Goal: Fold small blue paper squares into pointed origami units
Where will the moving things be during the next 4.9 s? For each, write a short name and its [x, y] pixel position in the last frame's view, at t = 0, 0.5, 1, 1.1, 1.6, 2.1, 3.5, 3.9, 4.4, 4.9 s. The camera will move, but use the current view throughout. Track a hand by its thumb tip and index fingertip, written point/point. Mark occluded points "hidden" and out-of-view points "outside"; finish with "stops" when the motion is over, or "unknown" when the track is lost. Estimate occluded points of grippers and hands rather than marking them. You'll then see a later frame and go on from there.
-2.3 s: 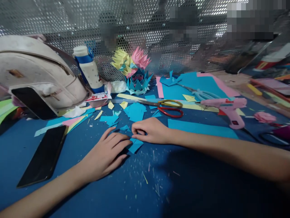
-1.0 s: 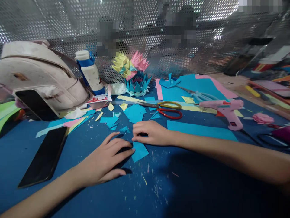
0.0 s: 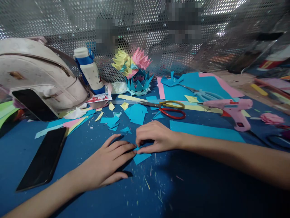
right hand: [138, 152]/[140, 147] [139, 142]/[150, 142] [140, 145]/[148, 147] [140, 145]/[148, 147] [141, 146]/[148, 147] [143, 146]/[148, 146] [142, 152]/[142, 150] [141, 152]/[143, 150] [141, 148]/[151, 148] [138, 144]/[146, 146]

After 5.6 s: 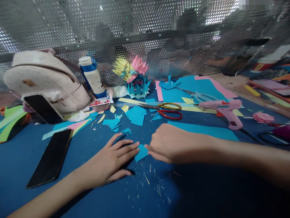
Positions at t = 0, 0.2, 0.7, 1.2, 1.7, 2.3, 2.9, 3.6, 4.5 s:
small folded blue paper: [141, 152] [140, 152] [142, 153] [141, 152] [143, 154] [141, 146] stops
left hand: [133, 175]/[141, 151] [131, 166]/[139, 155] [130, 173]/[137, 161] [129, 184]/[140, 169] [132, 178]/[139, 162] [132, 176]/[141, 156] [131, 169]/[139, 154] [130, 169]/[138, 153] [132, 174]/[140, 153]
right hand: [150, 150]/[162, 152] [148, 150]/[158, 149] [142, 146]/[143, 143] [138, 147]/[135, 148] [138, 149]/[132, 150] [140, 140]/[133, 134] [138, 144]/[139, 145] [139, 144]/[138, 146] [140, 144]/[136, 145]

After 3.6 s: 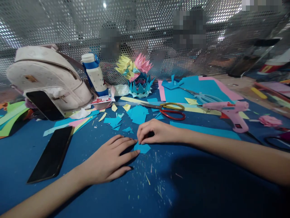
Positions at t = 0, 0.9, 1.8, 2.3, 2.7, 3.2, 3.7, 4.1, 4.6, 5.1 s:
small folded blue paper: [142, 147] [143, 147] [143, 148] [143, 148] [143, 147] [143, 147] [144, 149] [144, 152] [145, 150] [139, 139]
left hand: [131, 169]/[140, 153] [133, 174]/[141, 153] [132, 173]/[142, 153] [133, 171]/[142, 154] [134, 171]/[142, 154] [132, 170]/[141, 156] [133, 169]/[141, 155] [132, 166]/[140, 154] [130, 167]/[141, 155] [123, 151]/[137, 143]
right hand: [141, 143]/[139, 146] [142, 144]/[138, 144] [145, 146]/[147, 145] unknown

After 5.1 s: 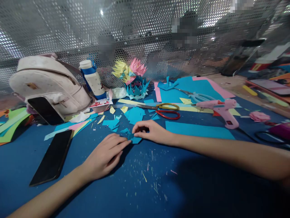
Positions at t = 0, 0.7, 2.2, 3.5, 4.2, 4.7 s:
small folded blue paper: [135, 139] [138, 147] stops
left hand: [121, 151]/[133, 142] [128, 170]/[140, 156] stops
right hand: [133, 136]/[133, 136] [134, 140]/[132, 143] [137, 140]/[141, 140] [138, 137]/[136, 137] [139, 141]/[137, 142] [139, 142]/[137, 142]

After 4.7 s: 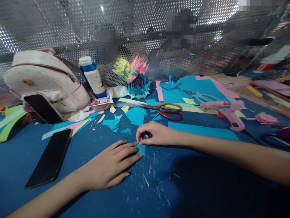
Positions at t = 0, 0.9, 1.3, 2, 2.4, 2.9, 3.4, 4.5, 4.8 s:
right hand: [140, 143]/[138, 144] [141, 143]/[137, 143] [140, 144]/[137, 143] [143, 145]/[136, 144] [140, 145]/[137, 140] [142, 140]/[142, 140] [140, 147]/[140, 144] [139, 141]/[143, 140] [141, 146]/[142, 143]

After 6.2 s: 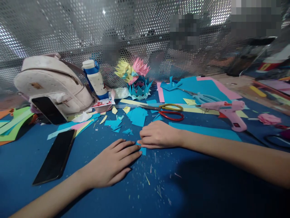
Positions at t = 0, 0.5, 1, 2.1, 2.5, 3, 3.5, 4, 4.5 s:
left hand: [131, 170]/[143, 154] [131, 170]/[143, 155] [131, 169]/[143, 155] [139, 152]/[144, 147] [137, 152]/[140, 150] [136, 154]/[144, 151] [136, 153]/[143, 147] [134, 155]/[146, 146] [135, 155]/[145, 146]
right hand: [141, 146]/[146, 143] [151, 147]/[148, 147] [157, 158]/[160, 160] [141, 136]/[143, 143] [139, 140]/[145, 147] [140, 140]/[152, 146] [146, 151]/[155, 147] [145, 144]/[153, 144] [145, 144]/[153, 145]

